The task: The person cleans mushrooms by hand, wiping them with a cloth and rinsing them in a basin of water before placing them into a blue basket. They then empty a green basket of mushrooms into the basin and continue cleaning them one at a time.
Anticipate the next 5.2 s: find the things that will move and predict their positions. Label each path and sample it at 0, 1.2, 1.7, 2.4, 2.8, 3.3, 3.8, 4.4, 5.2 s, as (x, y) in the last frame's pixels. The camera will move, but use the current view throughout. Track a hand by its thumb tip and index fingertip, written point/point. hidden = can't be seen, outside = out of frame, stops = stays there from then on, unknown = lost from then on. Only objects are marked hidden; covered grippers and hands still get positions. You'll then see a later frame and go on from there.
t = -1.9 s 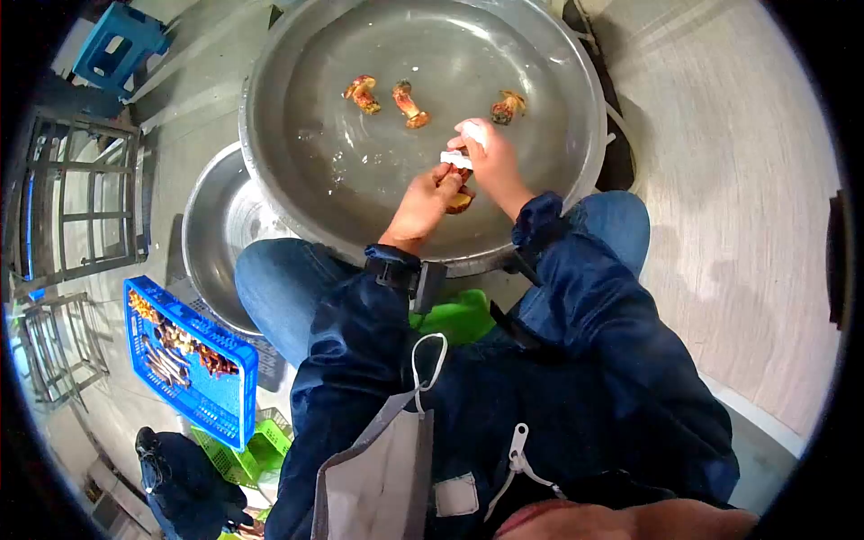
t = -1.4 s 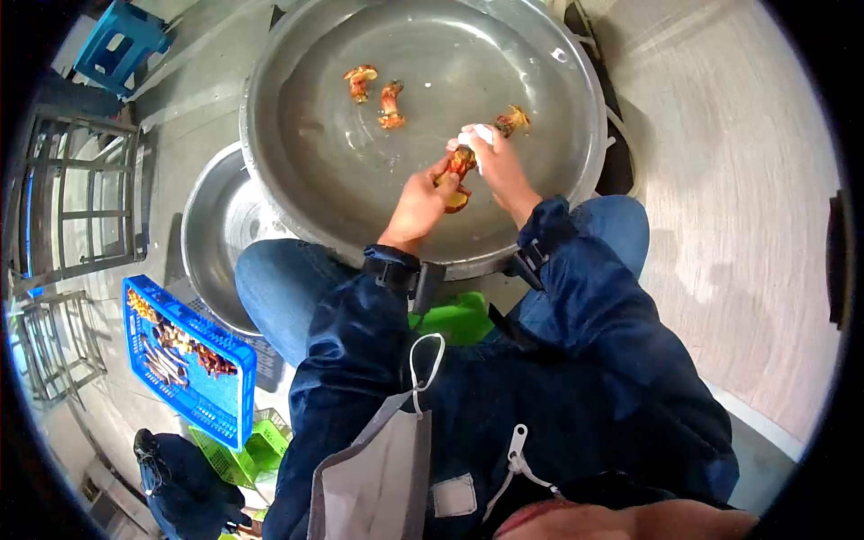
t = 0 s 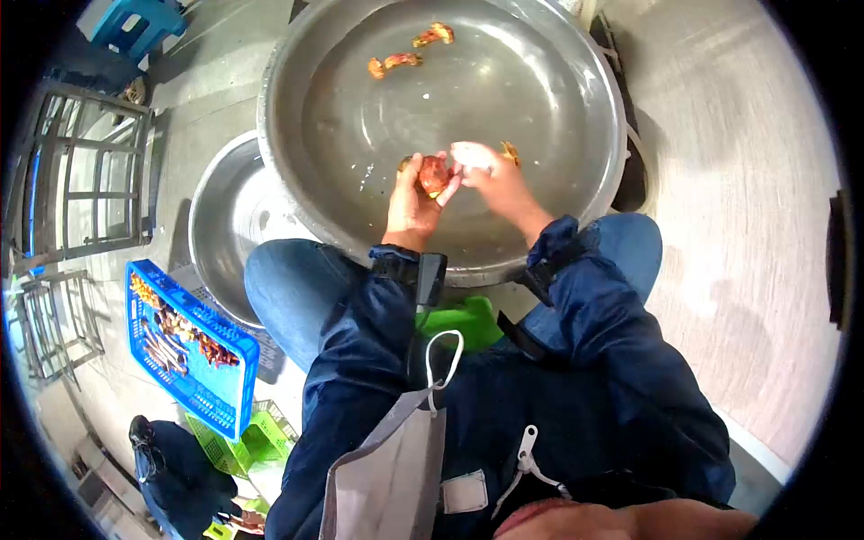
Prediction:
white cloth: (470, 155) (465, 238) (469, 175) (465, 175) (477, 174) (473, 160) (464, 189) (487, 160) (479, 169)
red-capped mushroom: (431, 174) (413, 193) (455, 189) (450, 191) (458, 190) (458, 192) (452, 180) (464, 190) (440, 165)
left hand: (416, 155)/(428, 157) (411, 176)/(413, 181) (453, 170)/(466, 167) (447, 175)/(455, 176) (447, 160)/(461, 171) (439, 161)/(456, 172) (441, 157)/(460, 168) (438, 161)/(463, 168) (456, 161)/(443, 157)
right hand: (466, 174)/(455, 151) (455, 231)/(458, 228) (468, 170)/(466, 163) (466, 164)/(468, 158) (477, 155)/(472, 158) (479, 156)/(469, 154) (464, 178)/(456, 166) (494, 145)/(478, 143) (472, 159)/(464, 152)

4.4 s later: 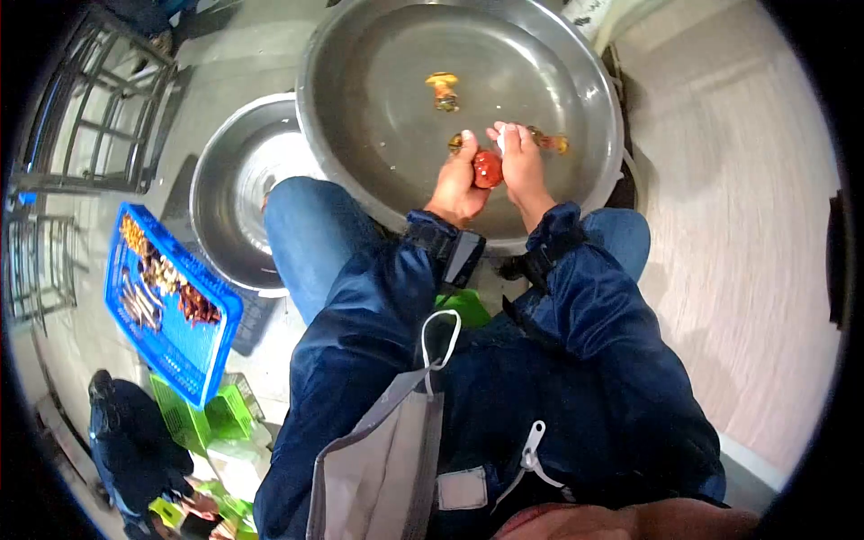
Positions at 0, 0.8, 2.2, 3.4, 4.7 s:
white cloth: (502, 139) (494, 147) (551, 139) (497, 147) (509, 128)
red-capped mushroom: (479, 162) (465, 134) hidden hidden hidden
large brown-capped mushroom: (551, 142) (551, 142) (551, 142) (473, 171) (486, 149)
left hand: (460, 133)/(481, 143) (479, 131)/(467, 129) (348, 56)/(357, 52) (491, 164)/(482, 139) (511, 155)/(494, 136)
right hand: (511, 126)/(496, 125) (490, 136)/(483, 132) (538, 138)/(541, 137) (505, 133)/(490, 122) (514, 111)/(497, 112)

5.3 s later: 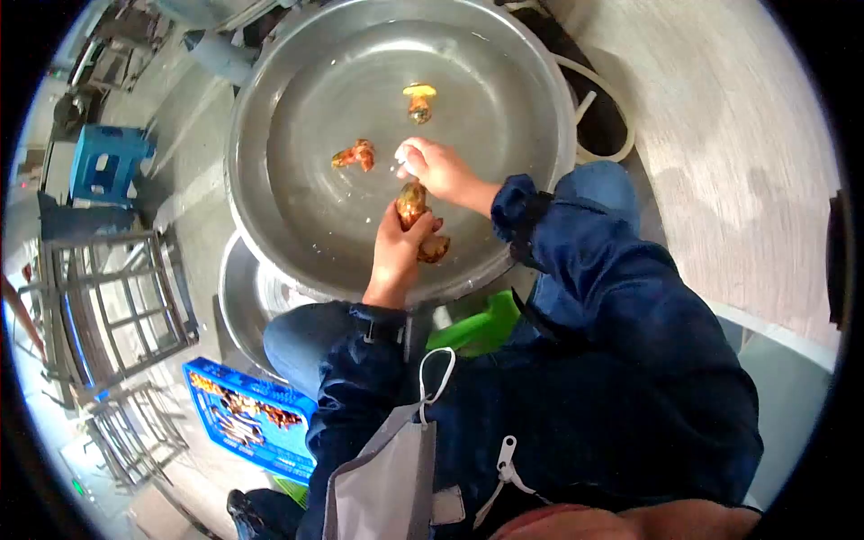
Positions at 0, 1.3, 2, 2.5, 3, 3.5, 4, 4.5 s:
white cloth: (405, 161) (402, 198) (409, 198) (414, 191) (419, 184) (403, 182) (452, 164) hidden
left hand: (427, 214)/(421, 200) (393, 200)/(412, 198) (406, 204)/(429, 208) (385, 206)/(406, 211) (405, 196)/(433, 202) (388, 191)/(420, 193) (396, 202)/(416, 194) (406, 205)/(420, 200)
right hand: (409, 151)/(403, 156) (403, 199)/(398, 198) (407, 197)/(403, 195) (453, 196)/(451, 189) (420, 172)/(410, 183) (406, 186)/(393, 181) (447, 173)/(450, 161) (403, 204)/(395, 200)

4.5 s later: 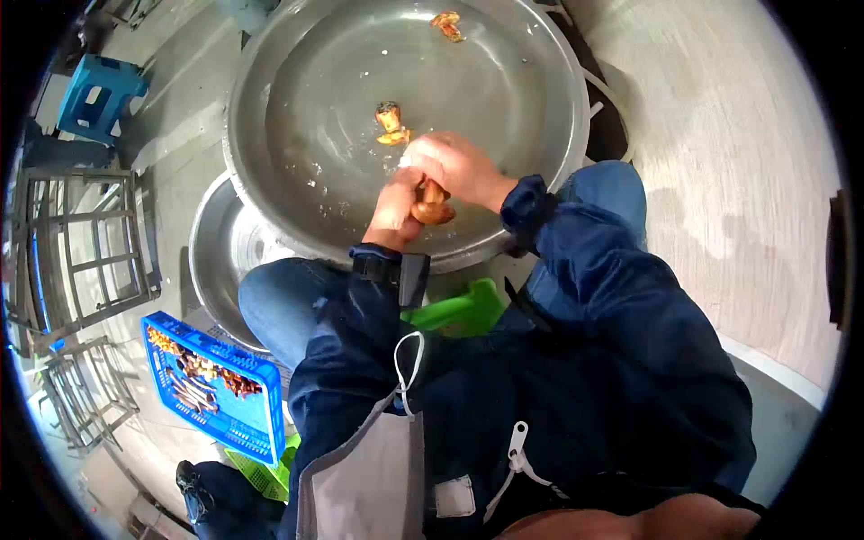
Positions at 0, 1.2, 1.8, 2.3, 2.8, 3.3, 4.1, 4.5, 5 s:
white cloth: hidden (434, 132) (428, 129) (464, 182) (426, 153) (466, 205) (421, 160) (425, 139) (427, 144)
large brown-capped mushroom: (432, 201) (439, 179) (447, 190) (422, 182) (440, 202) (400, 165) (416, 171) (417, 168) (407, 159)
left hand: (417, 165)/(430, 164) (431, 151)/(441, 140) (447, 162)/(442, 139) (421, 169)/(403, 156) (445, 183)/(437, 165) (382, 143)/(406, 134) (410, 157)/(430, 146) (415, 154)/(431, 147) (425, 164)/(425, 153)
right hand: (420, 160)/(411, 156) (447, 122)/(427, 130) (437, 123)/(431, 126) (462, 180)/(461, 175) (433, 150)/(430, 148) (466, 203)/(464, 197) (434, 149)/(417, 133) (435, 135)/(419, 132) (438, 140)/(420, 139)

